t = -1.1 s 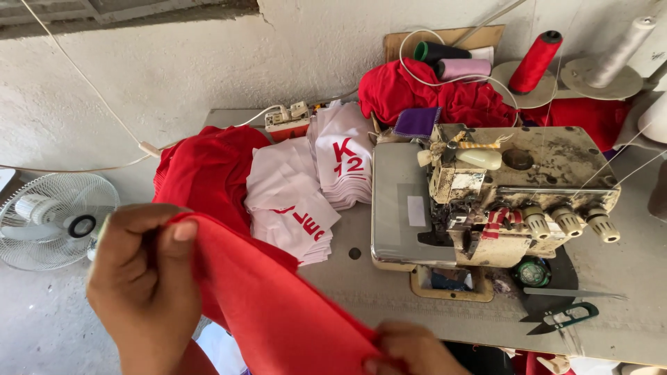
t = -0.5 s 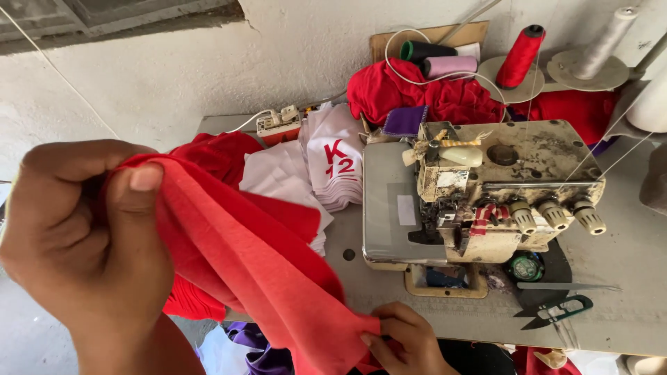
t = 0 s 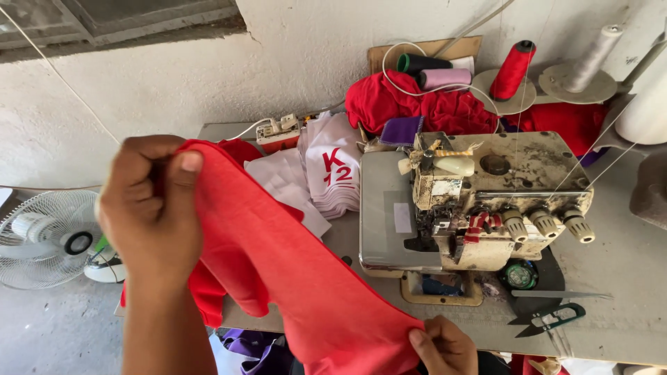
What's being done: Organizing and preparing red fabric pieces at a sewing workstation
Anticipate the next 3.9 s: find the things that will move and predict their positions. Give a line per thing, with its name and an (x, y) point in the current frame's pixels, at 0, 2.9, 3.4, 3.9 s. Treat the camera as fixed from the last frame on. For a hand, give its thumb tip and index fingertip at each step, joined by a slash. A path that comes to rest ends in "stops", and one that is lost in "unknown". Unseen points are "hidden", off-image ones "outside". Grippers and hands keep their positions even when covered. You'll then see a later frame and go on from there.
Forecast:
red fabric piece: (294, 276) (367, 292) (381, 290) (401, 288)
left hand: (189, 151)/(185, 154) (467, 298)/(433, 240) (436, 295)/(408, 254) (406, 249)/(405, 216)

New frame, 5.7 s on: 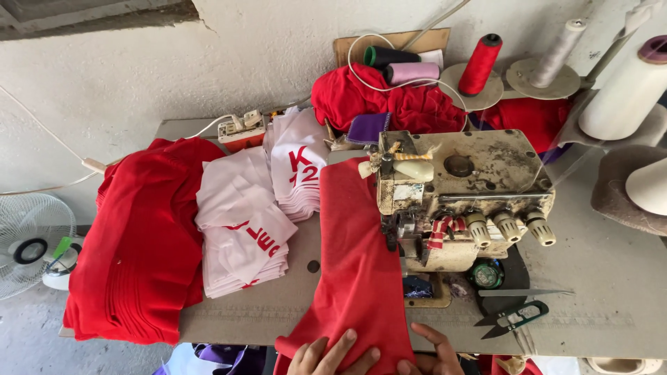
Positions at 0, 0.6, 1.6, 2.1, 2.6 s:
red fabric piece: (356, 276) (358, 259) (345, 242) (346, 277) (377, 307)
left hand: (373, 357)/(375, 345) (348, 317)/(371, 299) (354, 247)/(359, 226) (348, 259)/(331, 231) (410, 331)/(405, 293)
right hand: (400, 356)/(411, 323) (397, 307)/(405, 293) (390, 286)/(394, 252) (381, 303)/(384, 286) (424, 272)/(420, 275)

